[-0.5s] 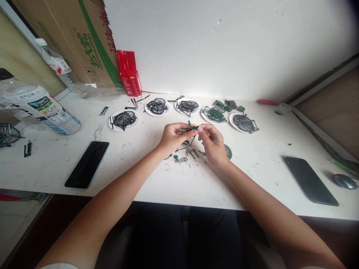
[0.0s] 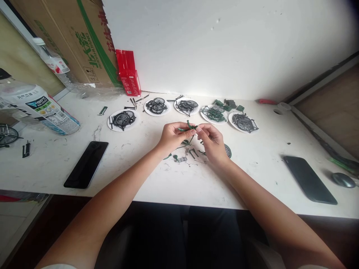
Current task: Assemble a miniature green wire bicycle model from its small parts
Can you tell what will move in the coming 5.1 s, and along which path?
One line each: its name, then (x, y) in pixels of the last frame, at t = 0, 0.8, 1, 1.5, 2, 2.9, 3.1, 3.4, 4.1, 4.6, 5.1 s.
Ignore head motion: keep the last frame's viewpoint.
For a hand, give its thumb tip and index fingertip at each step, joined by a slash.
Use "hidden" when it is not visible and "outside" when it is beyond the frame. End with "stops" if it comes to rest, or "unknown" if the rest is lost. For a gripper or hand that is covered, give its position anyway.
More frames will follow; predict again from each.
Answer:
miniature green bicycle frame: (189, 129) (189, 128) (189, 128) (188, 128) (186, 128) (187, 127) (183, 125) (177, 129) (170, 137) stops
small thin screwdriver: hidden hidden hidden hidden hidden hidden (218, 133) (210, 132) (194, 130) (190, 134) (188, 134)
left hand: (198, 132)/(194, 126) (198, 132)/(195, 126) (198, 132)/(194, 126) (197, 132)/(194, 126) (197, 131)/(193, 126) (195, 132)/(192, 127) (194, 129)/(190, 124) (186, 122)/(185, 123) (177, 133)/(178, 135) stops
right hand: (197, 128)/(196, 130) (198, 128)/(197, 130) (197, 128)/(197, 130) (196, 128)/(196, 131) (196, 131)/(194, 131) (198, 127)/(194, 131) (208, 119)/(198, 128) (207, 122)/(203, 121) (193, 133)/(191, 128) (192, 133)/(188, 131) (191, 133)/(187, 132)

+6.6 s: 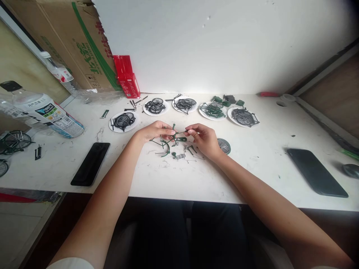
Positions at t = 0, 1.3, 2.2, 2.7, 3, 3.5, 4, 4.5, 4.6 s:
miniature green bicycle frame: (169, 137) (169, 136) (169, 137) (170, 133) (173, 124) (176, 126) stops
small thin screwdriver: (186, 132) (186, 134) (187, 134) (186, 133) (188, 129) (191, 129) stops
left hand: (177, 133)/(177, 136) (176, 134)/(177, 135) (176, 135)/(178, 136) (177, 133)/(178, 131) (184, 130)/(179, 124) (182, 127)/(182, 126) (183, 126)/(186, 123) (179, 126)/(186, 124) (178, 126)/(185, 124)
right hand: (188, 129)/(187, 130) (185, 131)/(189, 136) (185, 133)/(191, 137) (185, 132)/(187, 136) (188, 130)/(187, 134) (191, 125)/(190, 139) (193, 124)/(194, 129) (192, 126)/(196, 131) (192, 125)/(196, 131)

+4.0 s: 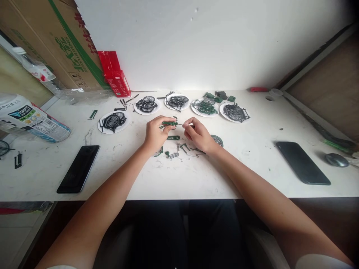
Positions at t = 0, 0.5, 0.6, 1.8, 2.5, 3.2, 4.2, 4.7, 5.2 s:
right hand: (184, 122)/(186, 127) (183, 124)/(188, 129) (183, 123)/(188, 129) (180, 126)/(181, 139) (179, 128)/(178, 134) (182, 125)/(183, 136) (179, 129)/(179, 134) (180, 127)/(182, 138) (183, 126)/(187, 127)

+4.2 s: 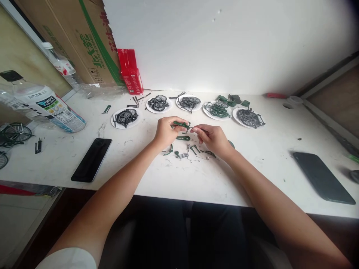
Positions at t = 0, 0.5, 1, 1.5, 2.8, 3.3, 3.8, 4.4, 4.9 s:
right hand: (193, 129)/(191, 134) (194, 127)/(193, 139) (197, 127)/(201, 129) (197, 127)/(200, 129) stops

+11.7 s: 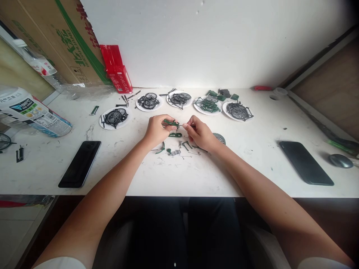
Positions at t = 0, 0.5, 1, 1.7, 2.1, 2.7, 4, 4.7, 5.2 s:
right hand: (183, 124)/(191, 129) (183, 124)/(190, 129) (182, 124)/(188, 129) (181, 125)/(183, 134) stops

